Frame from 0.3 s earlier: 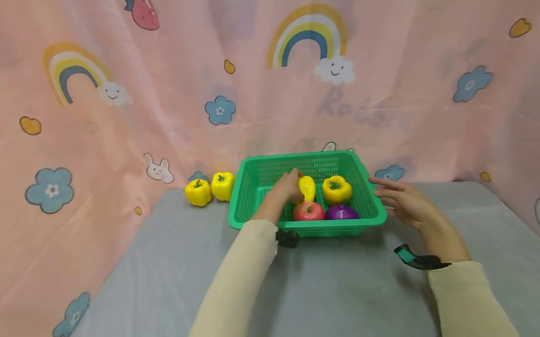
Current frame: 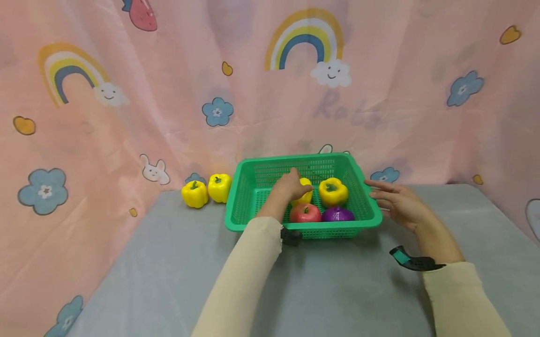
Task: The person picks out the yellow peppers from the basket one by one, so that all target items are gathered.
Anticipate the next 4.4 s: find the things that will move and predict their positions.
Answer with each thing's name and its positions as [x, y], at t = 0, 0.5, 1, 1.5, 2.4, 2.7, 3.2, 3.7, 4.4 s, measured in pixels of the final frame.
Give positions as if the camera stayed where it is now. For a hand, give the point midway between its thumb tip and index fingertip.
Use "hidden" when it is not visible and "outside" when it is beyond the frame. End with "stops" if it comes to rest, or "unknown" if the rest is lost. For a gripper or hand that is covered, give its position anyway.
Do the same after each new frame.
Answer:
yellow bell pepper: [302, 192] [303, 193] [294, 195] [290, 196] [282, 192] [276, 190] [252, 182] [233, 186] [206, 183]
left hand: [312, 180] [314, 180] [307, 186] [304, 187] [298, 180] [291, 176] [265, 170] [245, 176] [216, 173]

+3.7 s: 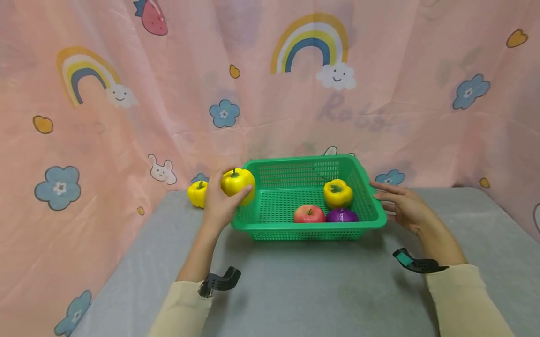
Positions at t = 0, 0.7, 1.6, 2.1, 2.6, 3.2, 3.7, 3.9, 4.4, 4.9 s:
yellow bell pepper: [239, 185] [212, 182] [207, 193] [200, 199] [191, 204] [182, 208] stops
left hand: [250, 176] [222, 173] [216, 185] [209, 191] [199, 196] [191, 201] [193, 202] [194, 201] [190, 202] [188, 198]

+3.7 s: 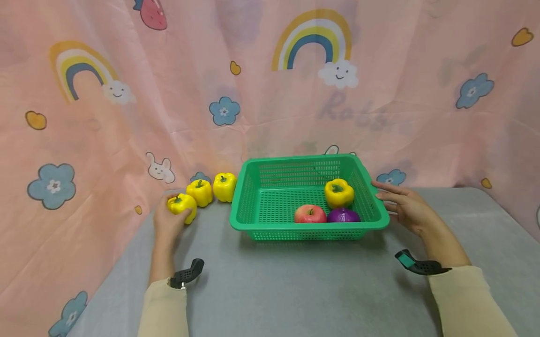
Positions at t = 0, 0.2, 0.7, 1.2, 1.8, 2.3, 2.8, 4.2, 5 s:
left hand: [191, 201] [193, 201] [189, 201] [186, 197] [187, 177] [225, 166] [279, 160] [353, 175] [353, 187]

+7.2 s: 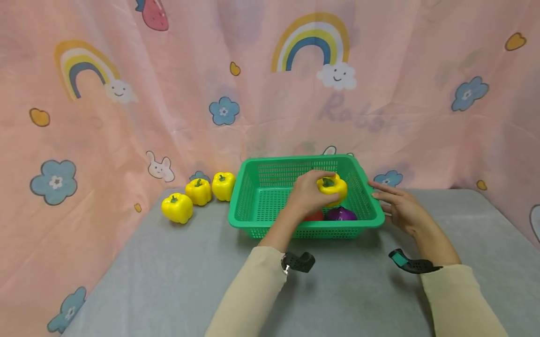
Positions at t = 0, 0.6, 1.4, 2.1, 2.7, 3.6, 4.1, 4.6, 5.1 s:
yellow bell pepper: [332, 190] [304, 190] [250, 189] [211, 181] [204, 191] [209, 198] [211, 202] [212, 204] [213, 207]
left hand: [344, 186] [317, 186] [260, 187] [221, 179] [215, 186] [219, 192] [220, 196] [222, 199] [223, 201]

